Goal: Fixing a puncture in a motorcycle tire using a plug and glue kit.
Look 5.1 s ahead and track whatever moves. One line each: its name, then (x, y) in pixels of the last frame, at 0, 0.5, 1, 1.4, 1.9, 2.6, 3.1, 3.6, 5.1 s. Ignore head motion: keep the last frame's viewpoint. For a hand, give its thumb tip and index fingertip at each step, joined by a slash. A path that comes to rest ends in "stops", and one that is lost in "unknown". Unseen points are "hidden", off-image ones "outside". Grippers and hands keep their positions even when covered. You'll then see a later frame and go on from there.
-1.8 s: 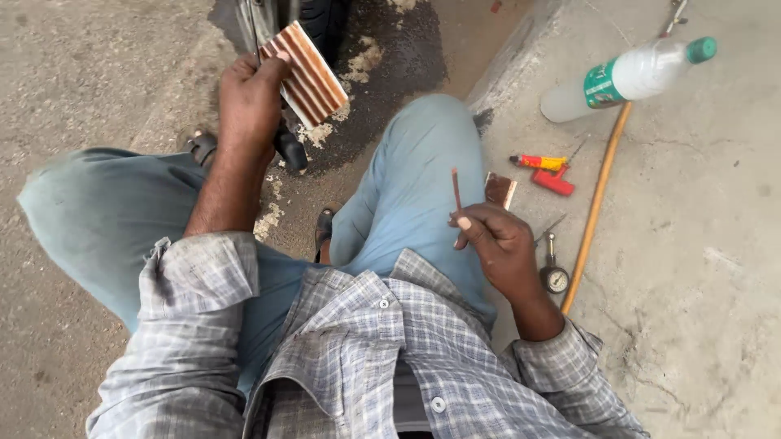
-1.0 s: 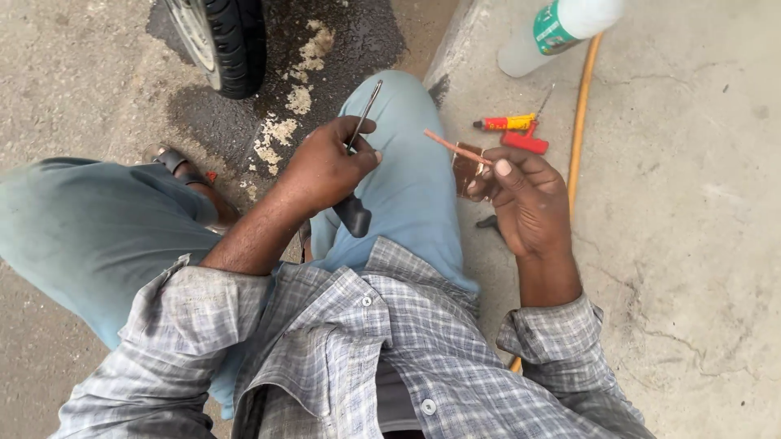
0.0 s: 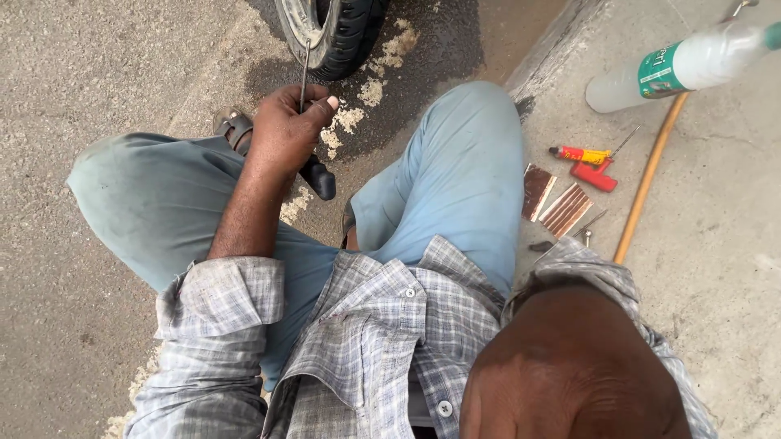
reddish-brown tire plug strip: (553, 270) (534, 389) (430, 175) (399, 109) hidden hidden hidden hidden hidden
black T-handle plug insertion tool: (311, 165) (317, 166) (314, 169) (340, 184) (354, 194) (372, 152) (382, 145) (387, 145) (353, 160)
left hand: (334, 102)/(329, 103) (335, 107)/(329, 100) (331, 111)/(326, 103) (353, 111)/(361, 109) (369, 119)/(372, 113) (355, 92)/(374, 94) (349, 88)/(329, 71) (325, 78)/(337, 78) (364, 105)/(374, 110)
right hand: (547, 360)/(490, 371) (506, 309)/(474, 268) (432, 151)/(417, 145) (406, 113)/(405, 101) (398, 83)/(394, 81) (406, 115)/(408, 108) (423, 116)/(427, 106) (429, 113)/(432, 105) (401, 88)/(398, 82)

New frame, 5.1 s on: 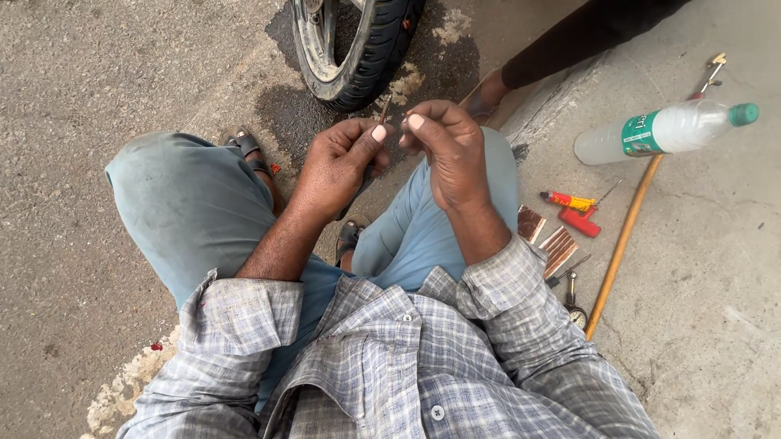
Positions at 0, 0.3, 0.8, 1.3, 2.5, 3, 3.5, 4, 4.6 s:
reddish-brown tire plug strip: hidden hidden hidden hidden (401, 128) (405, 127) (397, 109) (396, 88) (397, 94)
black T-handle plug insertion tool: (365, 180) (360, 203) (356, 224) (404, 131) (319, 175) (325, 179) (361, 197) (412, 170) (409, 173)
left hand: (381, 131)/(389, 137) (388, 136)/(395, 142) (397, 140)/(396, 146) (401, 152)/(398, 144) (386, 169)/(388, 160) (392, 173)/(392, 161) (376, 131)/(380, 150) (394, 130)/(380, 106) (371, 115)/(367, 116)
right hand: (418, 120)/(415, 114) (416, 120)/(412, 119) (416, 118)/(413, 121) (416, 130)/(412, 128) (420, 133)/(410, 133) (415, 133)/(411, 132) (431, 151)/(424, 114) (397, 188)/(390, 161) (394, 190)/(390, 163)

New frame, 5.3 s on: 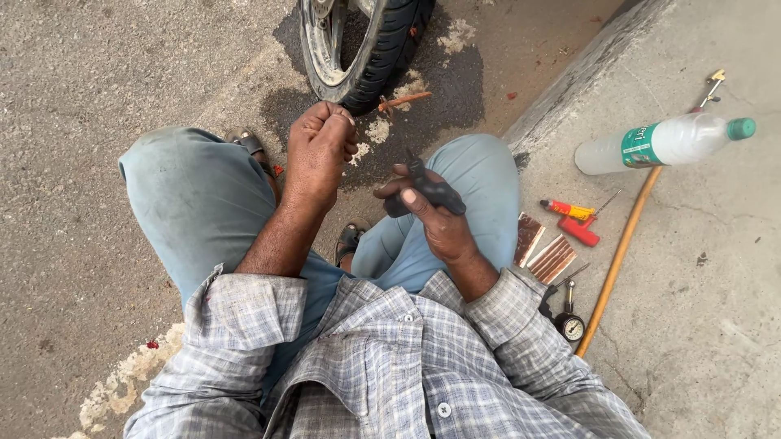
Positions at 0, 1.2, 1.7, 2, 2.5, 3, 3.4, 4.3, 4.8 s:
reddish-brown tire plug strip: (404, 100) (411, 96) (410, 101) (418, 98) (421, 94) (423, 76) (320, 78) (334, 99) (324, 87)
black T-handle plug insertion tool: (419, 177) (451, 168) (465, 158) (471, 155) (471, 156) (457, 150) (360, 155) (365, 164) (356, 155)
red and yellow glue tube: (569, 210) (569, 210) (569, 210) (569, 210) (569, 210) (569, 210) (569, 210) (546, 170) (419, 180)
left hand: (347, 117)/(351, 127) (381, 128)/(381, 136) (380, 136)/(380, 145) (380, 132)/(382, 142) (366, 118)/(371, 113) (406, 154)/(389, 126) (392, 145)/(400, 168) (402, 159)/(400, 150) (397, 153)/(398, 143)
right hand: (408, 191)/(398, 168) (433, 175)/(448, 153) (450, 167)/(464, 149) (455, 164)/(471, 146) (454, 166)/(474, 147) (439, 166)/(461, 140) (514, 184)/(512, 161) (547, 169)/(545, 152) (422, 182)/(405, 166)

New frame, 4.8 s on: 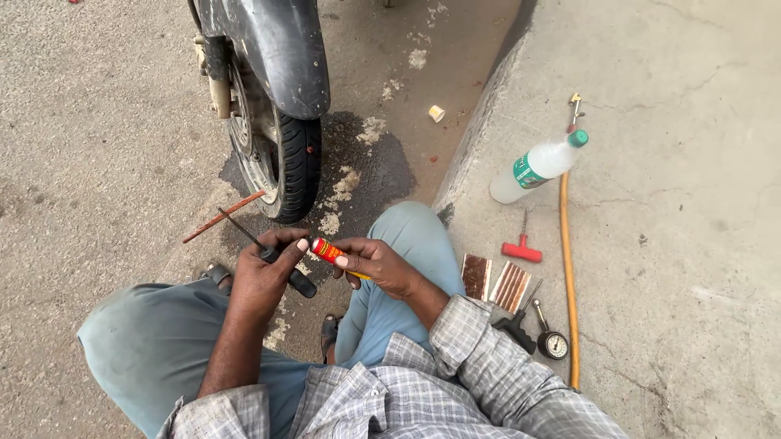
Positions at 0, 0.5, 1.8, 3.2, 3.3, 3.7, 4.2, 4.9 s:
reddish-brown tire plug strip: (225, 215) (194, 228) (191, 218) (201, 209) (201, 210) (203, 206) (220, 199) (281, 200)
black T-handle plug insertion tool: (271, 257) (253, 259) (248, 254) (253, 253) (255, 252) (255, 250) (264, 246) (291, 248)
red and yellow glue tube: (338, 257) (318, 232) (321, 228) (321, 233) (321, 234) (322, 233) (359, 188) (296, 182)
left hand: (304, 243)/(306, 234) (277, 236)/(275, 237) (274, 231)/(272, 229) (281, 232)/(282, 235) (280, 229)/(283, 240) (277, 226)/(280, 243) (286, 228)/(283, 243) (312, 246)/(298, 253)
right hand: (340, 258)/(327, 249) (354, 232)/(341, 224) (359, 229)/(347, 219) (358, 231)/(345, 222) (357, 232)/(343, 222) (359, 230)/(346, 225) (392, 191)/(376, 187) (343, 163)/(339, 152)

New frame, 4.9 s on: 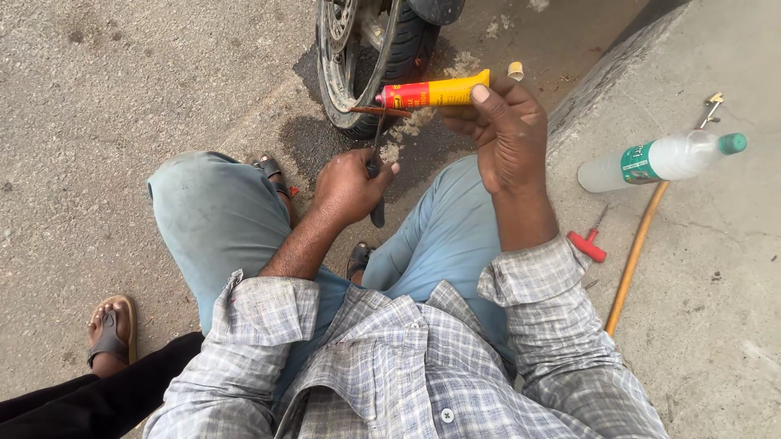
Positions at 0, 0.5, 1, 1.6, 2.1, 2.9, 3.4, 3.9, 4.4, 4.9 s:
reddish-brown tire plug strip: (381, 111) (376, 111) (380, 109) (375, 107) (374, 106) (391, 141) (392, 170) (402, 165) (405, 168) (400, 159)
red and yellow glue tube: (433, 93) (426, 94) (435, 93) (440, 97) (450, 95) (463, 102) (449, 135) (462, 125) (474, 120) (476, 113)
left hand: (397, 170)/(378, 173) (395, 171)/(376, 175) (395, 170)/(375, 174) (393, 167)/(375, 170) (394, 167)/(376, 171) (387, 165)/(372, 163) (376, 162)/(367, 157) (379, 161)/(367, 157) stops
right hand: (482, 89)/(478, 76) (470, 90)/(467, 75) (477, 90)/(478, 73) (482, 94)/(483, 77) (490, 94)/(490, 80) (517, 92)/(508, 77) (502, 113)/(488, 97) (512, 109)/(505, 92) (521, 106)/(514, 91) (524, 103)/(518, 91)

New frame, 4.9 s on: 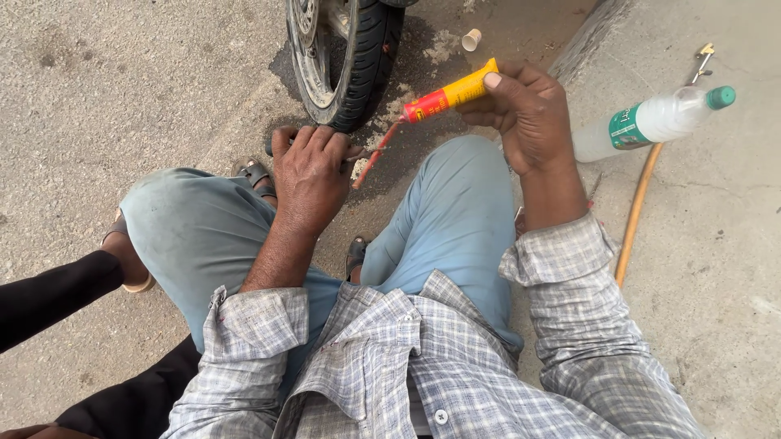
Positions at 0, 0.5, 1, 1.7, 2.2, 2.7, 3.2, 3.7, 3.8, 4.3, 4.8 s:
reddish-brown tire plug strip: (378, 150) (245, 97) (249, 99) (241, 91) (244, 91) (247, 98) (249, 96) (276, 83) (284, 82) (296, 70) (254, 82)
black T-handle plug insertion tool: (342, 156) (307, 149) (309, 147) (297, 144) (300, 148) (303, 154) (305, 151) (314, 152) (315, 153) (304, 154) (296, 149)
red and yellow glue tube: (448, 95) (391, 133) (382, 133) (376, 133) (377, 137) (378, 141) (380, 141) (389, 138) (391, 140) (529, 175) (560, 208)
left hand: (360, 153)/(345, 151) (329, 124)/(336, 142) (333, 122)/(334, 138) (328, 121)/(324, 135) (332, 130)/(330, 133) (337, 137)/(335, 136) (340, 133)/(337, 135) (344, 137)/(340, 131) (345, 135)/(341, 137) (335, 128)/(330, 128) (313, 122)/(315, 119)
right hand: (495, 80)/(490, 68) (427, 129)/(414, 125) (418, 133)/(408, 125) (414, 137)/(414, 121) (416, 142)/(412, 129) (417, 145)/(412, 133) (418, 147)/(414, 133) (426, 145)/(422, 133) (429, 145)/(424, 133) (565, 168)/(549, 154) (561, 193)/(569, 188)

